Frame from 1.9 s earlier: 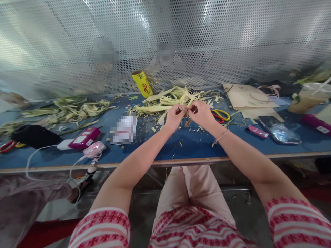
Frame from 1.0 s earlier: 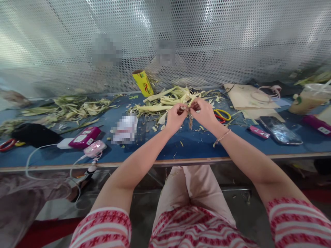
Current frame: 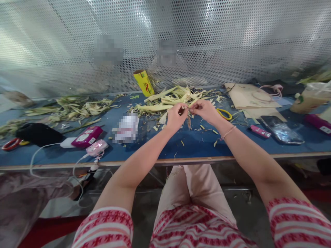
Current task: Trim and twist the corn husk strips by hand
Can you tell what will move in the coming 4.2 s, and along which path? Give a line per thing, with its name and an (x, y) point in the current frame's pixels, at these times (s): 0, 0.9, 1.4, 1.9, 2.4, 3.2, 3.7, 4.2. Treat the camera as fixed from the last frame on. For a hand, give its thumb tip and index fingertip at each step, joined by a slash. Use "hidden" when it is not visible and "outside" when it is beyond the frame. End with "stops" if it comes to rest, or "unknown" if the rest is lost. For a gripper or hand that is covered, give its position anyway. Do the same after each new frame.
right hand: (187, 111)/(190, 110) (188, 109)/(192, 109) (192, 109)/(191, 108) (187, 108)/(190, 107) (190, 106)/(192, 108) (188, 103)/(193, 109) stops

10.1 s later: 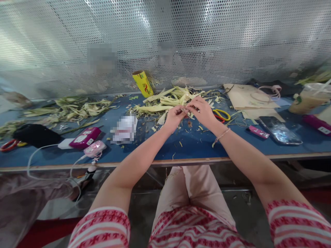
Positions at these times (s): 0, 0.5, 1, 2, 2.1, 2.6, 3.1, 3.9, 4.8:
left hand: (190, 109)/(188, 111) (190, 109)/(187, 111) (188, 106)/(187, 111) (182, 103)/(181, 108) (181, 103)/(181, 108) (183, 104)/(181, 109) (185, 107)/(184, 112) (182, 105)/(181, 109) (184, 104)/(182, 110)
right hand: (188, 107)/(186, 109) (188, 107)/(184, 107) (189, 108)/(189, 107) (185, 118)/(187, 118) (185, 119)/(187, 119) (184, 122)/(187, 123) (187, 107)/(190, 114) (183, 111)/(189, 118) (184, 115)/(189, 119)

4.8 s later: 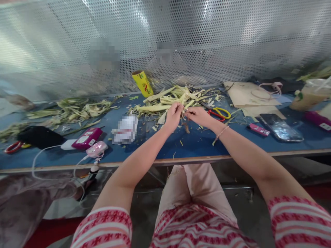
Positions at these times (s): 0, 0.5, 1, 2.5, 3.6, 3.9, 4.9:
left hand: (185, 103)/(183, 109) (183, 105)/(180, 108) (183, 107)/(181, 110) (184, 106)/(180, 103) (182, 104)/(182, 107) (184, 105)/(184, 109) (188, 111)/(185, 113)
right hand: (185, 114)/(189, 118) (185, 113)/(190, 116) (184, 117)/(191, 119) (186, 108)/(190, 111) (184, 108)/(188, 111) (186, 105)/(190, 109) (187, 103)/(193, 106)

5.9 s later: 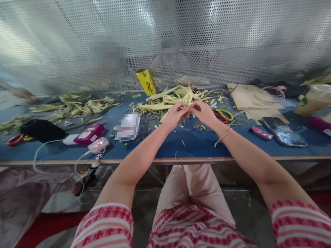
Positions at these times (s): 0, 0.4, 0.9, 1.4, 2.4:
left hand: (191, 107)/(188, 108) (188, 106)/(186, 109) (188, 106)/(186, 109) (182, 106)/(181, 107) (188, 111)/(189, 111)

